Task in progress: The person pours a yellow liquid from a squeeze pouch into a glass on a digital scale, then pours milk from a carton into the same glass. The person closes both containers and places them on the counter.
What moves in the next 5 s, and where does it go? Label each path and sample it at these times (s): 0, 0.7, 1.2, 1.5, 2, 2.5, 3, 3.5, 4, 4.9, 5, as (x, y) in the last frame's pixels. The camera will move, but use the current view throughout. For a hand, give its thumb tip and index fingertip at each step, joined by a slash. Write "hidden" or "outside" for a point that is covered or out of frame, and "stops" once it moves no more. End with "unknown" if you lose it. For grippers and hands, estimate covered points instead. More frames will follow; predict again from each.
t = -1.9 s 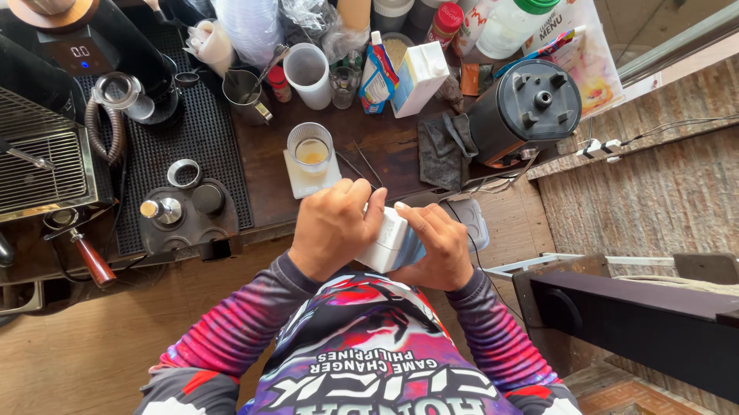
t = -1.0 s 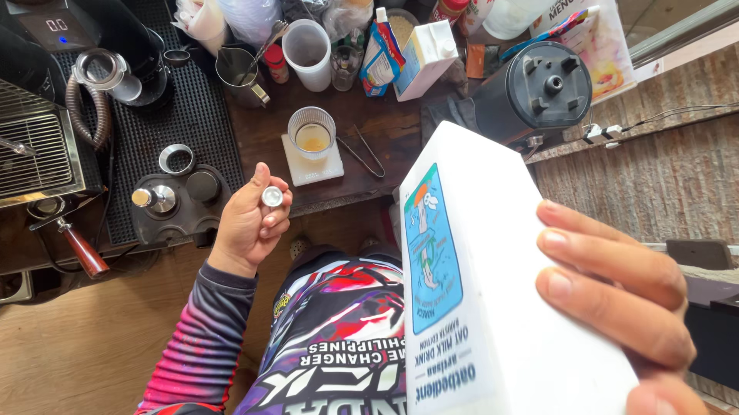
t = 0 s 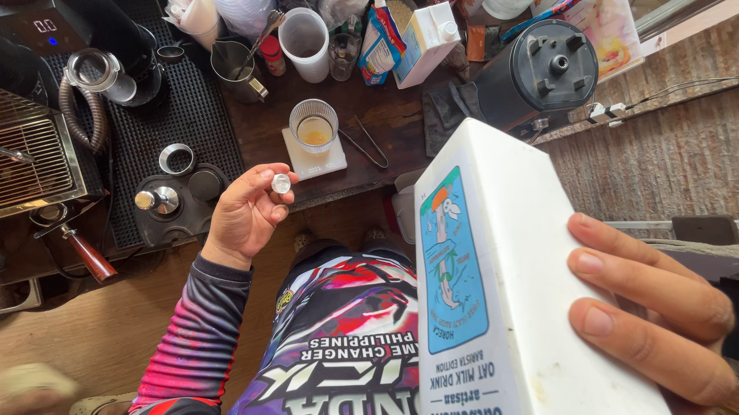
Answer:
white and blue oat milk carton: (514, 282) (431, 147) (383, 151) (333, 171) (328, 190) (289, 191) (224, 248) (263, 256) (328, 204) (248, 140) (245, 132)
small white screw cap: (281, 183) (287, 182) (278, 187) (262, 173) (248, 163) (222, 144) (222, 144) (222, 144) (222, 144) hidden hidden
left hand: (264, 173)/(282, 169) (280, 184)/(285, 165) (283, 187)/(284, 177) (270, 174)/(268, 166) (272, 158)/(258, 139) (317, 229)/(275, 188) (268, 258)/(240, 246) (306, 268)/(275, 249) (320, 242)/(302, 173) (250, 181)/(219, 115) (247, 173)/(217, 108)
right hand: (559, 361)/(592, 320) (420, 179)/(453, 125) (387, 176)/(404, 119) (337, 203)/(348, 143) (326, 220)/(346, 166) (288, 234)/(310, 170) (407, 88)/(445, 67) (396, 91)/(442, 72) (329, 256)/(317, 217) (325, 226)/(327, 204) (344, 224)/(348, 205)

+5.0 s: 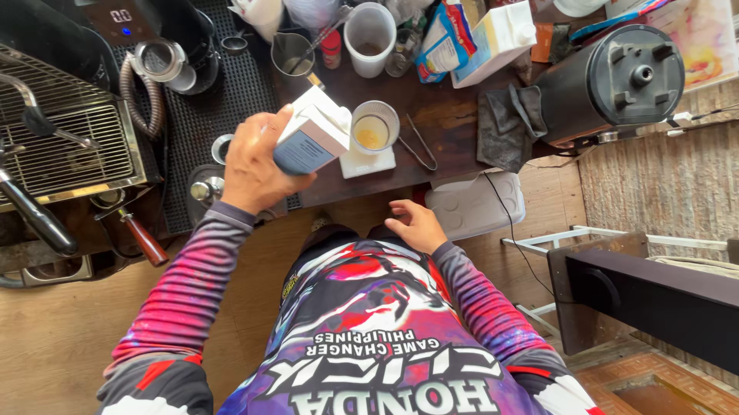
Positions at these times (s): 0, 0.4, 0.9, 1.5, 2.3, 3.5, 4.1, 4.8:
white and blue oat milk carton: (312, 133) (317, 127) (315, 129) (306, 127) (316, 113) (297, 113) (293, 111) (291, 102)
left hand: (309, 172)/(288, 108) (315, 166)/(295, 102) (315, 167)/(293, 103) (313, 160)/(315, 97) (322, 150)/(347, 92) (305, 152)/(337, 92) (304, 147)/(342, 92) (306, 121)/(345, 86)
right hand: (388, 223)/(393, 203) (386, 201)/(389, 161) (384, 199)/(390, 158) (429, 223)/(449, 199) (446, 248)/(470, 234) (452, 236)/(475, 220) (453, 238)/(476, 222) (448, 240)/(465, 227)

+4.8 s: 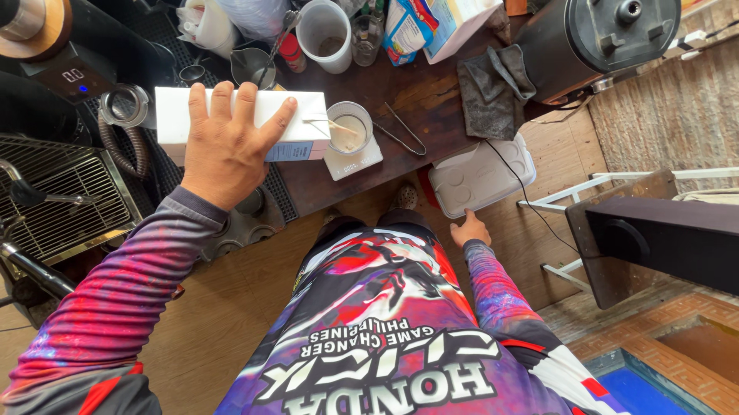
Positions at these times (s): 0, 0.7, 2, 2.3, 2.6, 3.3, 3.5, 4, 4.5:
white and blue oat milk carton: (242, 124) (244, 121) (250, 115) (250, 114) (251, 116) (249, 133) (249, 136) (265, 139) (269, 145)
left hand: (265, 140)/(292, 97) (264, 131)/(295, 95) (276, 131)/(301, 90) (276, 134)/(301, 89) (276, 132)/(302, 89) (276, 162)/(287, 96) (274, 168)/(278, 98) (284, 172)/(271, 111) (286, 177)/(272, 126)

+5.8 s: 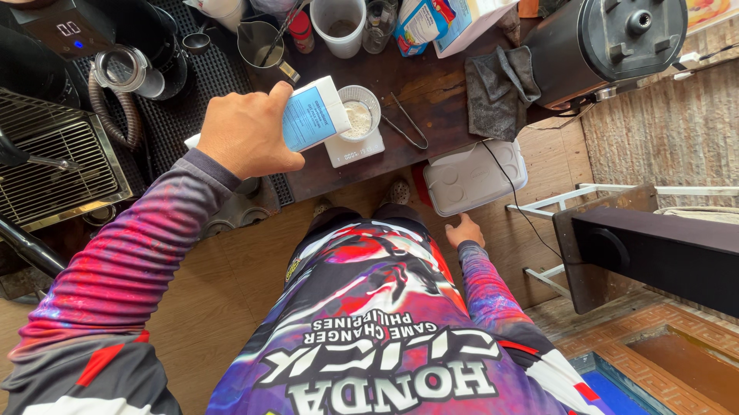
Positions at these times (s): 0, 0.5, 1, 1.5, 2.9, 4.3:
white and blue oat milk carton: (277, 121) (278, 120) (265, 124) (264, 126) (276, 129) (302, 118)

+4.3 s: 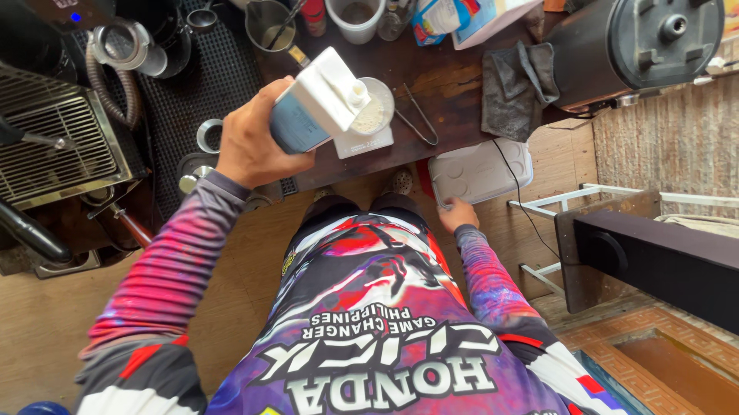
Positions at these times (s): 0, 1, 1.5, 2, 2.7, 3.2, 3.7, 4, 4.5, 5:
white and blue oat milk carton: (316, 104) (152, 200) (281, 221) (436, 194) (547, 158) (512, 145) (491, 147) (499, 149) (506, 132) (496, 135)
small white screw cap: hidden (239, 131) (343, 211) (469, 190) (559, 159) (538, 146) (520, 144) (511, 143) (497, 141) (472, 140)
white and blue oat milk carton: (493, 18) (493, 18) (493, 18) (493, 18) (493, 18) (493, 18) (493, 18) (493, 18) (493, 18) (520, 29)
left hand: (310, 146)/(292, 86) (228, 224)/(181, 179) (302, 245)/(304, 188) (403, 224)/(411, 163) (480, 193)/(491, 136) (467, 182)/(473, 124) (452, 187)/(463, 129) (457, 189)/(468, 131) (466, 185)/(450, 127) (467, 188)/(428, 132)
right hand: (438, 207)/(446, 199) (249, 139)/(251, 133) (346, 221)/(336, 204) (474, 204)/(467, 186) (566, 174)/(557, 159) (531, 159)/(546, 138) (502, 159)/(529, 155) (509, 160)/(535, 155) (497, 55)/(544, 25) (496, 56)/(526, 30)

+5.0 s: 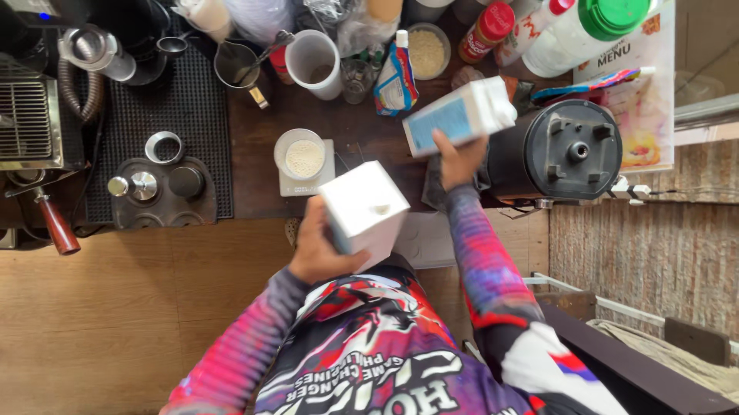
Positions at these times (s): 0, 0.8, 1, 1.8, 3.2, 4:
white and blue oat milk carton: (363, 216) (433, 133) (447, 134) (474, 116) (394, 118) (394, 118)
small white screw cap: (380, 209) (437, 141) (452, 143) (487, 125) hidden hidden
white and blue oat milk carton: (460, 116) (448, 194) (440, 196) (473, 161) (399, 164) (399, 164)
left hand: (368, 251)/(342, 193) (421, 163)/(409, 123) (428, 161)/(419, 118) (439, 141)/(444, 100) (212, 209)/(222, 193) (157, 255)/(159, 233)
right hand: (437, 135)/(467, 118) (420, 204)/(454, 186) (409, 209)/(436, 192) (437, 167)/(474, 166) outside (325, 104)/(331, 91)

